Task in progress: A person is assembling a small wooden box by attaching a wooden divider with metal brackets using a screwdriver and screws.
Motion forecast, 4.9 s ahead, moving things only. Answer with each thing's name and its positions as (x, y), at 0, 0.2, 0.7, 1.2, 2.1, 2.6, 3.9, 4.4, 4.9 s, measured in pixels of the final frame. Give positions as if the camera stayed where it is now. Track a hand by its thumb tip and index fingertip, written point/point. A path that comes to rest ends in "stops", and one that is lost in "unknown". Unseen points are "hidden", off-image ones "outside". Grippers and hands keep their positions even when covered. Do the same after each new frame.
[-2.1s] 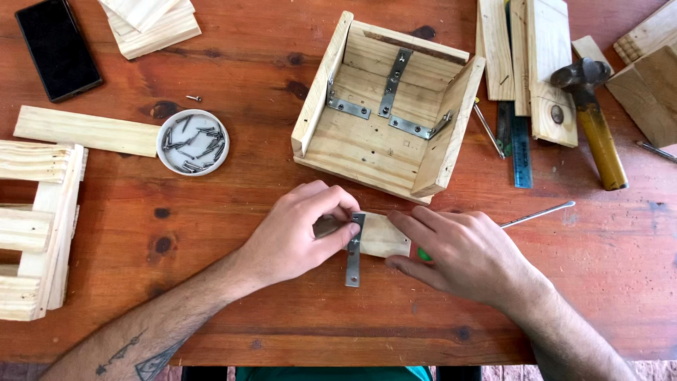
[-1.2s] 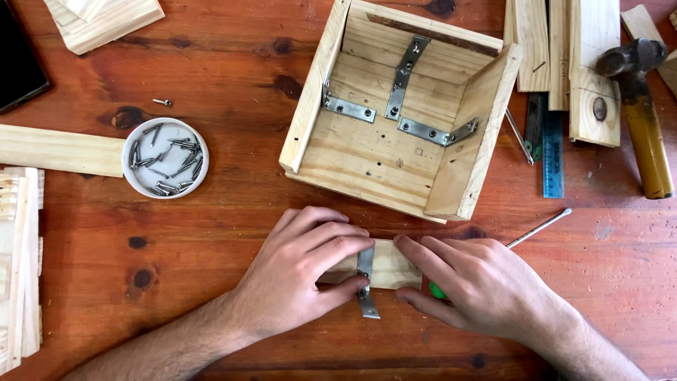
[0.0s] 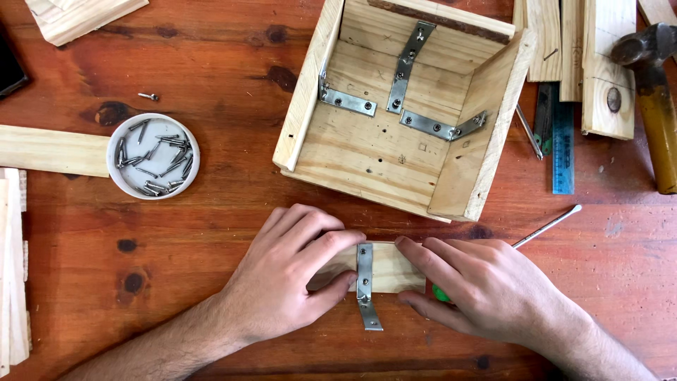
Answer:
short wooden divider slat: (365, 267) (365, 268) (365, 273) (364, 273) (366, 274) (357, 276) (356, 277) (364, 275) (364, 276)
small silver screw: hidden hidden hidden hidden hidden hidden (250, 207) (364, 262) (367, 263)
left hand: (360, 273)/(361, 240) (351, 268)/(359, 245) (355, 272)/(361, 252) (374, 321)/(368, 250) outside/(377, 258) (97, 103)/(106, 111) (246, 213)/(250, 205) (365, 267)/(362, 258) (367, 264)/(368, 262)

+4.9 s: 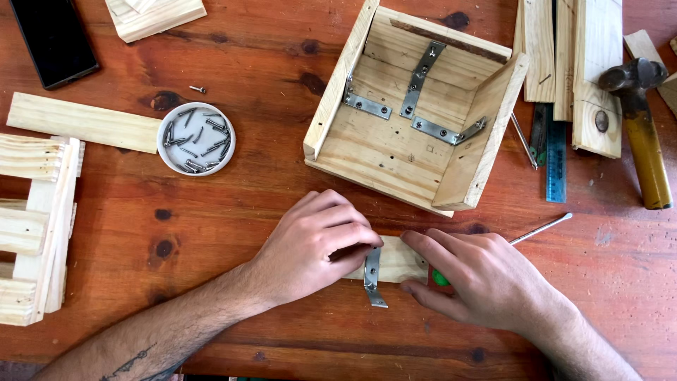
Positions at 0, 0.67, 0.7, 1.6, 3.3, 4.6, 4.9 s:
green and black screwdriver: (502, 247) (575, 280) (598, 281) (531, 277) (480, 285) (462, 293) (472, 281)
right hand: (404, 284)/(405, 241) (536, 303)/(537, 248) (572, 312)/(584, 256) outside/(635, 245) (498, 318)/(577, 317) (578, 339)/(563, 325) (556, 313)/(491, 259)

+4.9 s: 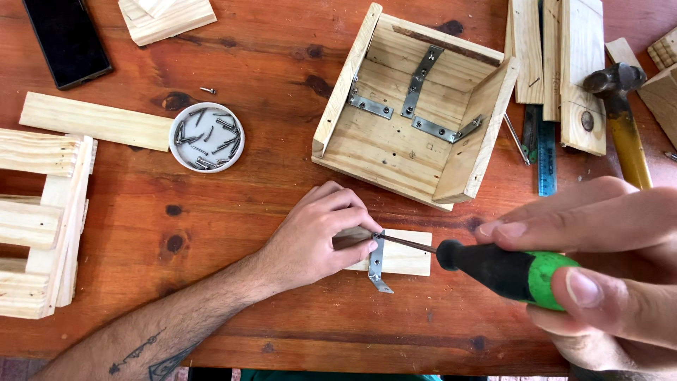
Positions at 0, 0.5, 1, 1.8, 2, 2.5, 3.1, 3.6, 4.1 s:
green and black screwdriver: (476, 261) (476, 260) (477, 258) (482, 254) (488, 243) (498, 235) (486, 241) (482, 264) (478, 249)

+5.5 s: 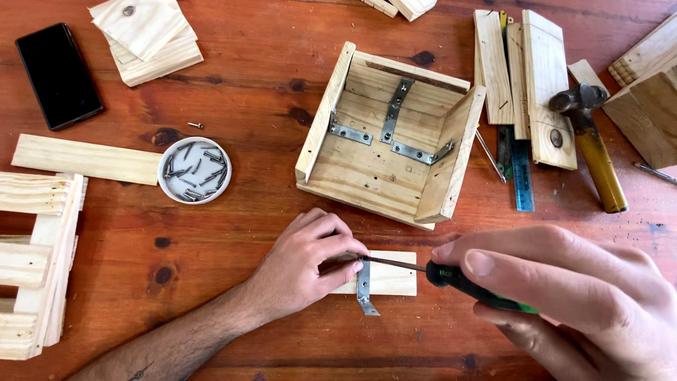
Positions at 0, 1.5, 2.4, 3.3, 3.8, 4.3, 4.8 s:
green and black screwdriver: (450, 277) (455, 270) (466, 276) (465, 276) (468, 259) (452, 279) (459, 291)
right hand: (505, 307)/(477, 255) (452, 285)/(494, 288) (499, 309)/(507, 282) (457, 307)/(506, 270) (449, 256)/(501, 235) (450, 312)/(450, 246) (470, 314)/(486, 283)

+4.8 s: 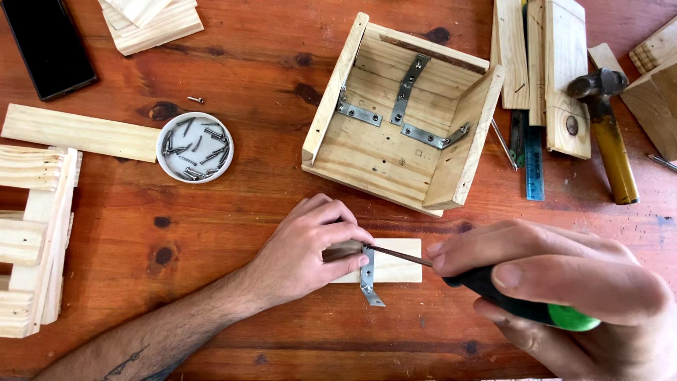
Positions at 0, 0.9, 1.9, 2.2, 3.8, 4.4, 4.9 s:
short wooden divider slat: (368, 260) (366, 259) (362, 270) (360, 279) (373, 277) (375, 275) (372, 265)
metal L-bracket: (367, 273) (365, 274) (362, 283) (364, 292) (365, 271) (368, 269) (365, 260)
green and black screwdriver: (479, 282) (482, 291) (523, 275) (575, 247) (615, 259) (485, 251) (479, 237)
small silver screw: (368, 247) (367, 247) (362, 256) (360, 265) (366, 292) (367, 291) (365, 279)
left hand: (370, 261)/(372, 245) (368, 254)/(371, 245) (364, 262)/(363, 255) (355, 267)/(360, 265) (354, 312)/(366, 236) (370, 303)/(373, 243) (367, 298)/(367, 229)
right hand: (488, 306)/(512, 275) (493, 264)/(462, 243) (476, 268)/(469, 228) (652, 272)/(565, 216) (558, 373)/(638, 302) (394, 310)/(416, 266) (389, 302)/(409, 250)

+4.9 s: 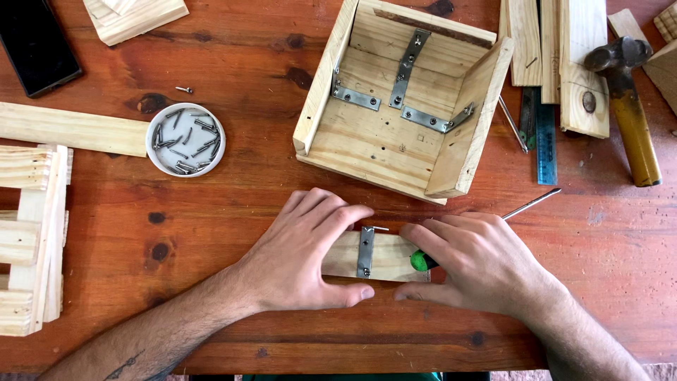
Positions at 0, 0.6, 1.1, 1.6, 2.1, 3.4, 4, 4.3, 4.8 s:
green and black screwdriver: (487, 225) (485, 226) (485, 226) (486, 229) (485, 228) (483, 225) (483, 226) (488, 227) (573, 285)
small silver screw: hidden hidden hidden hidden (177, 128) (369, 245) stops
left hand: (368, 291)/(367, 219) (185, 118)/(186, 113) (158, 98)/(170, 80) (153, 149)/(151, 149) (168, 131)/(166, 133) (366, 250)/(366, 247) (371, 252)/(369, 242) stops
right hand: (392, 293)/(412, 240) (396, 274)/(418, 236) (398, 254)/(419, 234) (403, 251)/(419, 236) (409, 247)/(419, 235) (405, 243)/(416, 236) (408, 246)/(417, 233) (453, 253)/(435, 223) (588, 314)/(595, 268)

